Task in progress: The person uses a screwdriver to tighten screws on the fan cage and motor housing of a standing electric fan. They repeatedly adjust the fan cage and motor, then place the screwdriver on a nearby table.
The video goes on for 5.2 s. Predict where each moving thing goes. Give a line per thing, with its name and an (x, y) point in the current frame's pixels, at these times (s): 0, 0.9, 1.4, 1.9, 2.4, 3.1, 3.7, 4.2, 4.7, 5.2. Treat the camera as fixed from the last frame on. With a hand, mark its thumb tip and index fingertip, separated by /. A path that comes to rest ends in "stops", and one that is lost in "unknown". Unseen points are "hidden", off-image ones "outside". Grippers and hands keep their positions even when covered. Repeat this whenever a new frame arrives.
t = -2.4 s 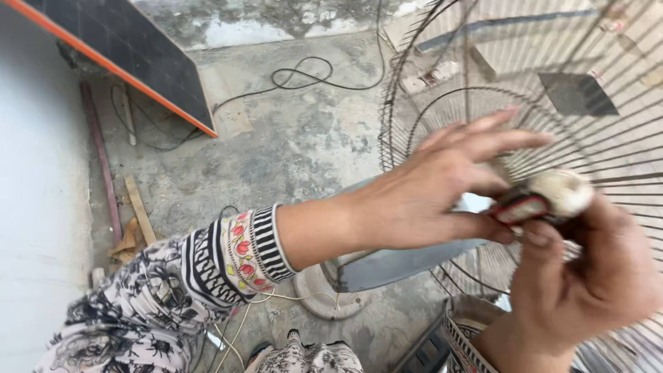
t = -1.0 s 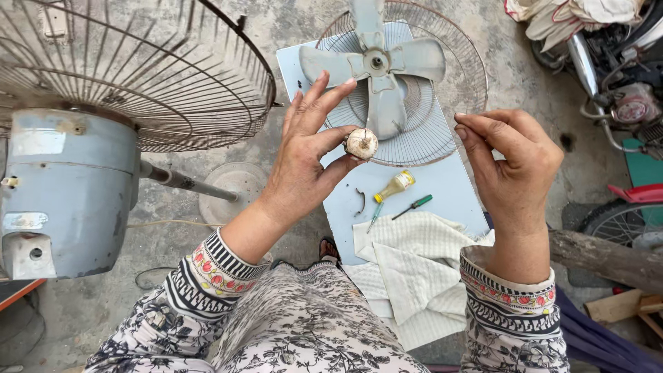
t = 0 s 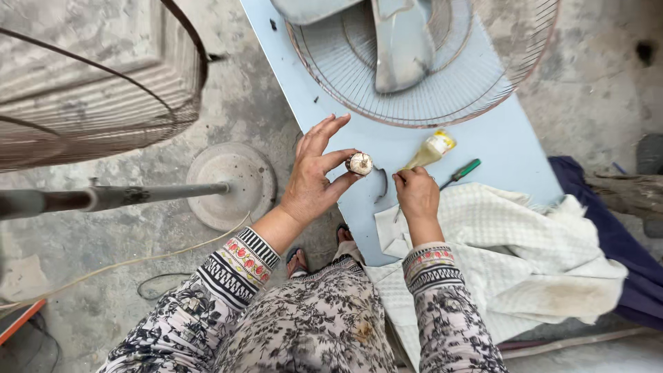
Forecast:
stubby screwdriver with white-capped handle: (359, 164) (326, 175) (243, 197) (46, 273) hidden outside outside outside outside outside
curved metal bracket: (384, 183) (417, 161) (420, 103) (363, 49) outside outside outside outside outside outside
left hand: (358, 178)/(358, 156) (325, 190)/(330, 164) (254, 213)/(244, 178) (87, 290)/(34, 262) unknown
right hand: (395, 176)/(399, 175) (415, 162)/(420, 163) (407, 121)/(410, 107) (321, 96)/(319, 59) unknown

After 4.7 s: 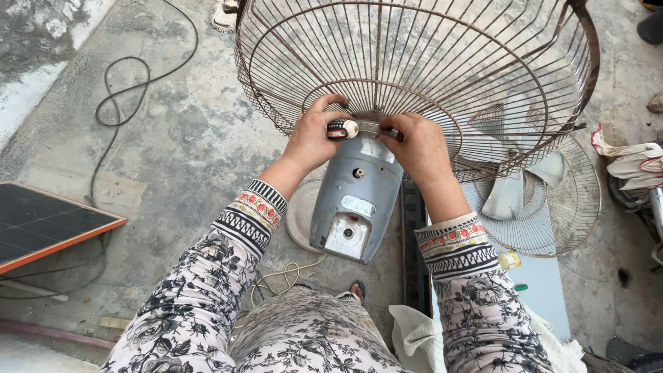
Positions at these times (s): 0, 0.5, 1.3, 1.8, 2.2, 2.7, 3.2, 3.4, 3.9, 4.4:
stubby screwdriver with white-capped handle: (343, 130) (344, 135) (342, 138) (339, 139) (338, 140) (348, 142) (483, 212) (499, 224) (521, 247) (487, 239)
left hand: (346, 139)/(352, 120) (344, 144)/(352, 127) (344, 146)/(354, 127) (339, 149)/(351, 129) (336, 150)/(350, 130) (358, 148)/(368, 127) (507, 216)/(521, 199) (517, 227)/(532, 212) (532, 250)/(540, 241) (497, 244)/(499, 235)
right hand: (380, 139)/(383, 123) (380, 142)/(385, 126) (406, 155)/(409, 140) (404, 155)/(406, 141) (403, 156)/(404, 141) (412, 165)/(421, 153) (461, 198)/(474, 188) (477, 215)/(488, 208) (514, 256)/(520, 252) (480, 256)/(482, 253)

